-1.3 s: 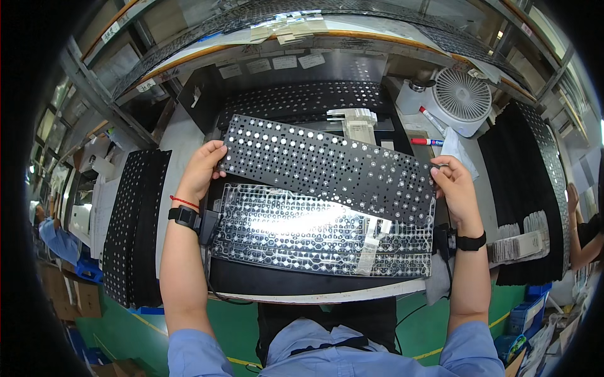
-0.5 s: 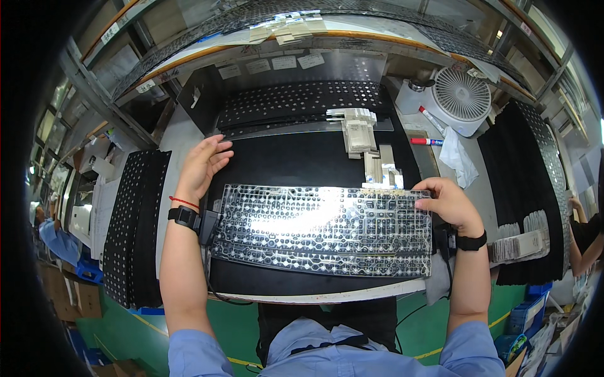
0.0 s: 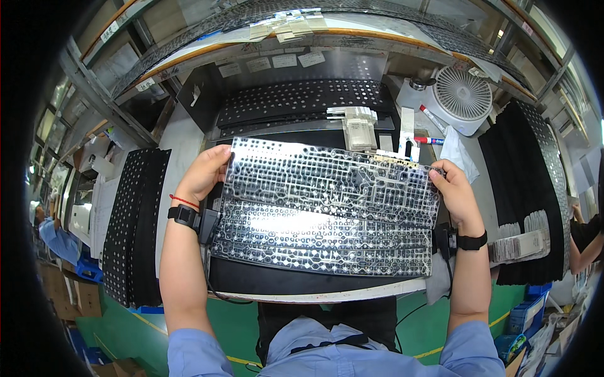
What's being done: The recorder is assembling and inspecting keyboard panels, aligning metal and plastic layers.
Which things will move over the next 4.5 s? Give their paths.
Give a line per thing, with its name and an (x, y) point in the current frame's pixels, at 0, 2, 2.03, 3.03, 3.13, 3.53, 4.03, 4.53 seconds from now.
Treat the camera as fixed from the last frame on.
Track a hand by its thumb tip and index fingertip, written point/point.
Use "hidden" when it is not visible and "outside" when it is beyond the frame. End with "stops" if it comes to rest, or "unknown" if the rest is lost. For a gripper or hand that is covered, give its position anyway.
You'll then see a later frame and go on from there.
keyboard membrane sheet with black backing: (330, 181) (329, 160) (329, 159) (330, 158) (330, 157) (324, 145) (322, 141) (328, 141)
left hand: (229, 148)/(241, 152) (219, 144)/(225, 142) (219, 144)/(225, 142) (219, 142)/(224, 140) (220, 142)/(225, 139) (212, 140)/(217, 137) stops
right hand: (430, 172)/(427, 173) (418, 177)/(432, 147) (417, 177)/(430, 147) (418, 173)/(416, 162) (416, 174)/(415, 162) (434, 166)/(432, 164) (567, 217)/(568, 219) (584, 235)/(574, 250)

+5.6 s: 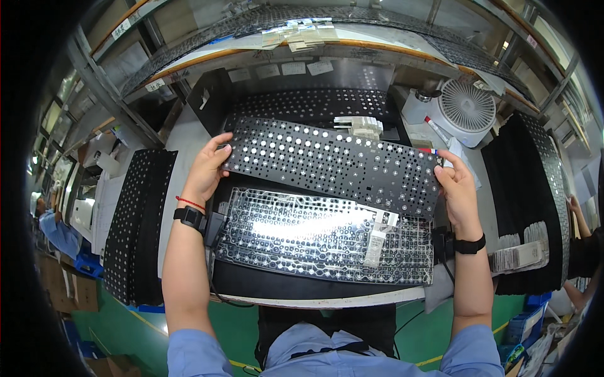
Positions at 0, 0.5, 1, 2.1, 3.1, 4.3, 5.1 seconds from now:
keyboard membrane sheet with black backing: (332, 165) (331, 159) (309, 106) (309, 106) (309, 106) hidden hidden
keyboard membrane sheet with black backing: (328, 229) (328, 229) (328, 231) (329, 165) (334, 169) (309, 108) (309, 108)
keyboard membrane sheet with black backing: hidden hidden hidden (326, 239) (326, 239) (326, 239) (339, 202)
left hand: (226, 143)/(232, 143) (226, 146)/(229, 144) (216, 140)/(225, 137) (227, 144)/(232, 149) (215, 139)/(226, 146) (217, 140)/(227, 137) (237, 154)/(248, 152)
right hand: (438, 166)/(435, 159) (440, 167)/(441, 153) (417, 221)/(419, 210) (432, 168)/(427, 174) (444, 163)/(439, 160) (415, 219)/(427, 207) (426, 185)/(420, 175)

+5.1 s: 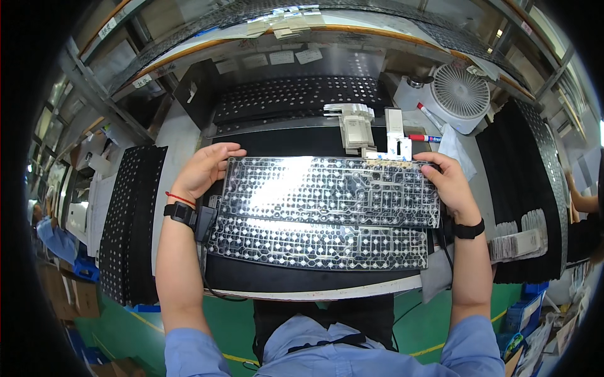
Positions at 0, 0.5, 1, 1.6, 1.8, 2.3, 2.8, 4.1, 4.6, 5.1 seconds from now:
keyboard membrane sheet with black backing: (330, 191) (326, 191) (328, 190) (324, 173) (319, 143) (322, 132) (324, 157) (298, 94) stops
keyboard membrane sheet with black backing: hidden hidden hidden (322, 212) (322, 212) (322, 212) (322, 212) (321, 177) (317, 152) (322, 136)
left hand: (225, 146)/(237, 143) (226, 152)/(229, 144) (226, 148)/(229, 144) (225, 145)/(229, 149) (217, 140)/(222, 142) (204, 131)/(213, 140) (222, 143)/(226, 140) (223, 143)/(231, 148) (212, 134)/(218, 139) (204, 132)/(212, 140)
right hand: (420, 171)/(413, 161) (417, 174)/(413, 164) (420, 166)/(419, 166) (429, 154)/(424, 153) (426, 155)/(421, 153) (433, 151)/(429, 155) (425, 158)/(424, 144) (417, 169)/(416, 167) (423, 157)/(420, 164) (434, 149)/(428, 155)

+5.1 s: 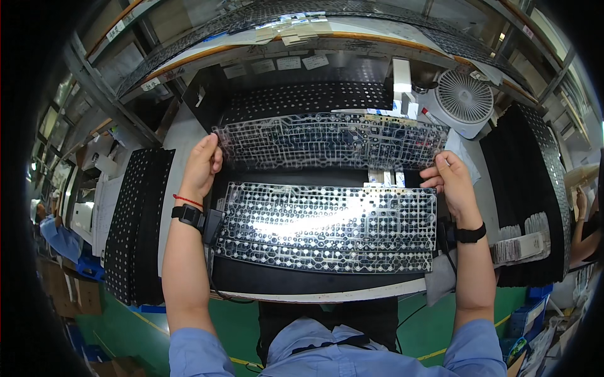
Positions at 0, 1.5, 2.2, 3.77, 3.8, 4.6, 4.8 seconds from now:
keyboard membrane sheet with black backing: (330, 141) (306, 97) (306, 97) (306, 97) (306, 97) hidden hidden
keyboard membrane sheet with black backing: (328, 217) (330, 208) (325, 152) (324, 145) (319, 137) (305, 99) (305, 99)
keyboard membrane sheet with black backing: hidden hidden (327, 216) (327, 216) (327, 216) (328, 208) (330, 191)
left hand: (213, 135)/(221, 144) (222, 140)/(232, 138) (221, 139)/(227, 143) (218, 140)/(222, 138) (216, 139)/(221, 137) (223, 141)/(235, 140) (228, 142)/(241, 147)
right hand: (439, 154)/(433, 161) (418, 189)/(417, 187) (425, 167)/(423, 170) (431, 162)/(431, 153) (430, 164)/(430, 154) (421, 178)/(418, 178) (425, 172)/(424, 172)

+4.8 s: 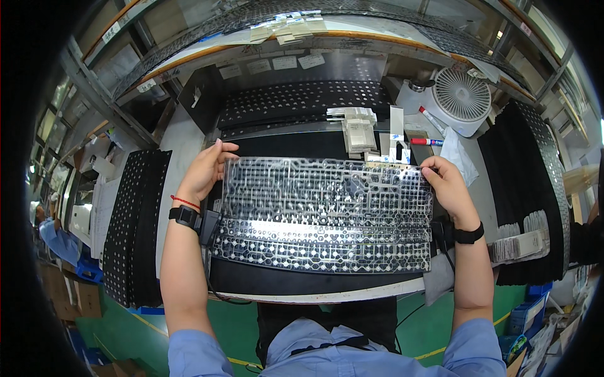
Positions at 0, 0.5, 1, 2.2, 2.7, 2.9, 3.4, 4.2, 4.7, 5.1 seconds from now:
keyboard membrane sheet with black backing: (327, 191) (321, 158) (323, 153) (326, 158) (300, 100) stops
keyboard membrane sheet with black backing: hidden (324, 216) (324, 216) (324, 216) (325, 217) (326, 189) (323, 154) (325, 150) (322, 162) (323, 162)
left hand: (223, 143)/(236, 148) (219, 142)/(225, 147) (217, 138)/(224, 142) (220, 143)/(226, 145) (207, 137)/(216, 134) (218, 142)/(230, 143) (218, 142)/(224, 146) (215, 140)/(223, 141) (235, 160)/(233, 147) (236, 162)/(232, 146)
right hand: (422, 171)/(421, 171) (424, 164)/(422, 167) (426, 161)/(423, 165) (429, 163)/(429, 148) (409, 198)/(411, 197) (415, 183)/(416, 185) (426, 160)/(422, 166) (430, 158)/(424, 159) (428, 159)/(421, 156) (427, 160)/(420, 156)

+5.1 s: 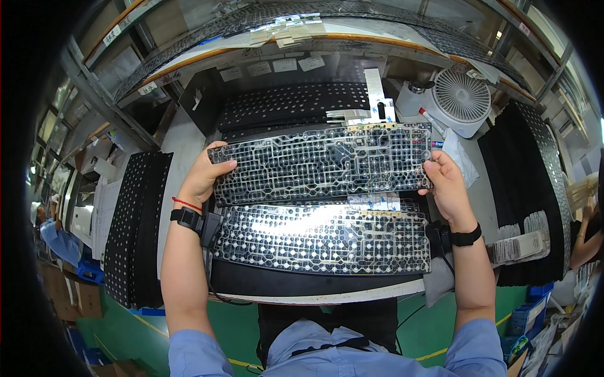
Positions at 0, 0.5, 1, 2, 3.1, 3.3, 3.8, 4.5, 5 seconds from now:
left hand: (237, 163)/(233, 148) (211, 139)/(212, 132) (201, 138)/(205, 136) (237, 155)/(242, 148) (231, 151)/(234, 146) (227, 148)/(232, 148) (212, 142)/(217, 142) (208, 140)/(214, 140) (221, 145)/(230, 145)

